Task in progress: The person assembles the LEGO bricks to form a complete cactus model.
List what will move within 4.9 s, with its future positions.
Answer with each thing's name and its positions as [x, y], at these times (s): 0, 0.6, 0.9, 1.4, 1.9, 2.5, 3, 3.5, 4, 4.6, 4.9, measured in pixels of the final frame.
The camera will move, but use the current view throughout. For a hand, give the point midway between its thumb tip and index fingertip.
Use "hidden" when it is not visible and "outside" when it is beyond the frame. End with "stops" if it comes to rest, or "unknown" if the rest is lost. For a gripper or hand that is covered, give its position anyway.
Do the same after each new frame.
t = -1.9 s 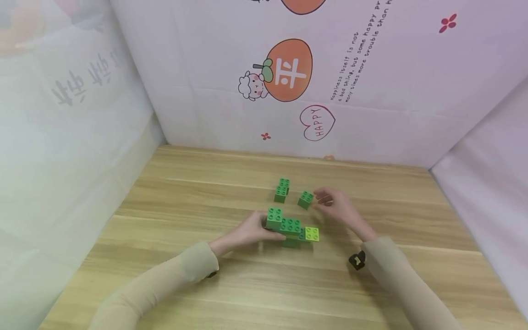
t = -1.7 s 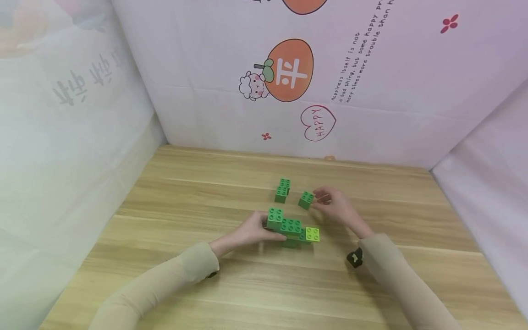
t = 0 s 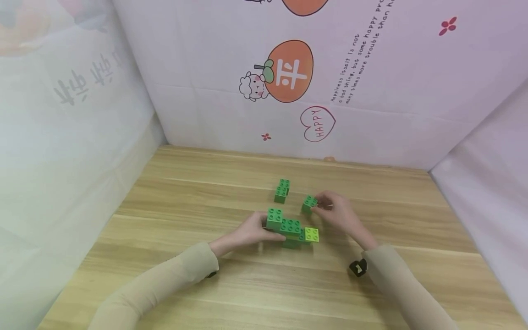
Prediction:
green 2x2 brick: [309, 205] [310, 209] [313, 211] [317, 213] [318, 215] [320, 223] [320, 226] [320, 229] stops
right hand: [321, 205] [323, 208] [325, 210] [330, 213] [331, 214] [334, 222] [334, 226] [334, 227] stops

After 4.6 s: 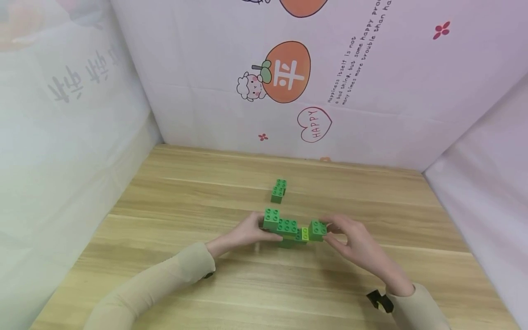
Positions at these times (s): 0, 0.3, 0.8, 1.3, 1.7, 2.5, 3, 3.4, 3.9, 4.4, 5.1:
right hand: [330, 230] [330, 231] [330, 228] [330, 230] [329, 229] [329, 230] [326, 229] [326, 230] [328, 231] [331, 224] [331, 206]

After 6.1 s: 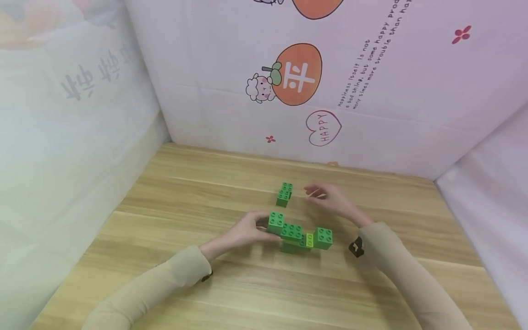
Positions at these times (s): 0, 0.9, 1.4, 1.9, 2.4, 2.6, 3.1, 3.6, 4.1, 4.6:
green 2x2 brick: [286, 188] [286, 188] [288, 188] [294, 189] [303, 186] [303, 187] [303, 196] [302, 210] [300, 222] [300, 226]
right hand: [314, 194] [302, 188] [298, 189] [305, 187] [313, 185] [314, 187] [315, 197] [314, 212] [313, 222] [312, 226]

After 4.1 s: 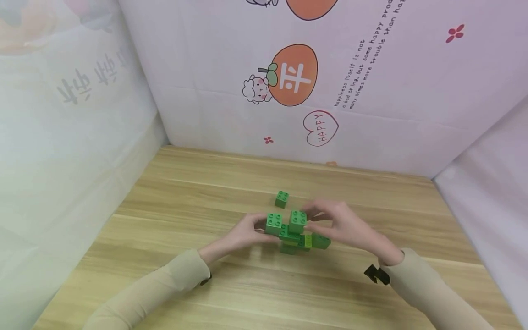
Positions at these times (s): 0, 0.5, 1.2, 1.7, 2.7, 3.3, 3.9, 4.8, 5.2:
green 2x2 brick: [297, 222] [297, 226] [295, 228] [295, 229] [295, 228] [294, 229] stops
right hand: [310, 222] [309, 226] [306, 228] [306, 231] [306, 230] [306, 227] [311, 201] [299, 197] [295, 199]

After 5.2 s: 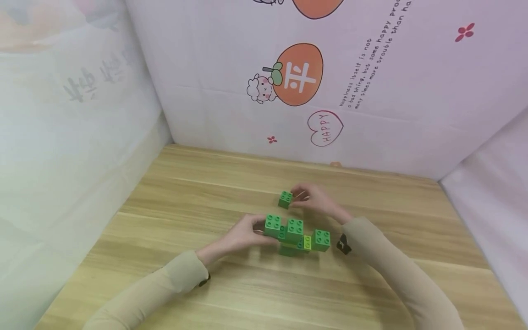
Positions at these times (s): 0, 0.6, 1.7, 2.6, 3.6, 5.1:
green 2x2 brick: [285, 200] [285, 199] [296, 198] [300, 206] [296, 219] [295, 223]
right hand: [299, 200] [296, 199] [308, 199] [314, 208] [311, 220] [310, 225]

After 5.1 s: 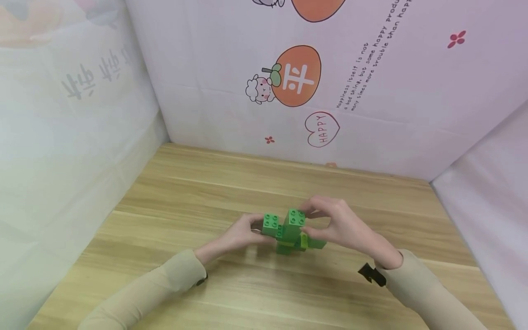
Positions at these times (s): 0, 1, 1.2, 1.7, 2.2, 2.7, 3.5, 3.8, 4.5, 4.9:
right hand: [308, 223] [309, 223] [309, 223] [310, 222] [309, 223] [310, 224] [308, 223] [314, 223] [330, 237] [330, 238]

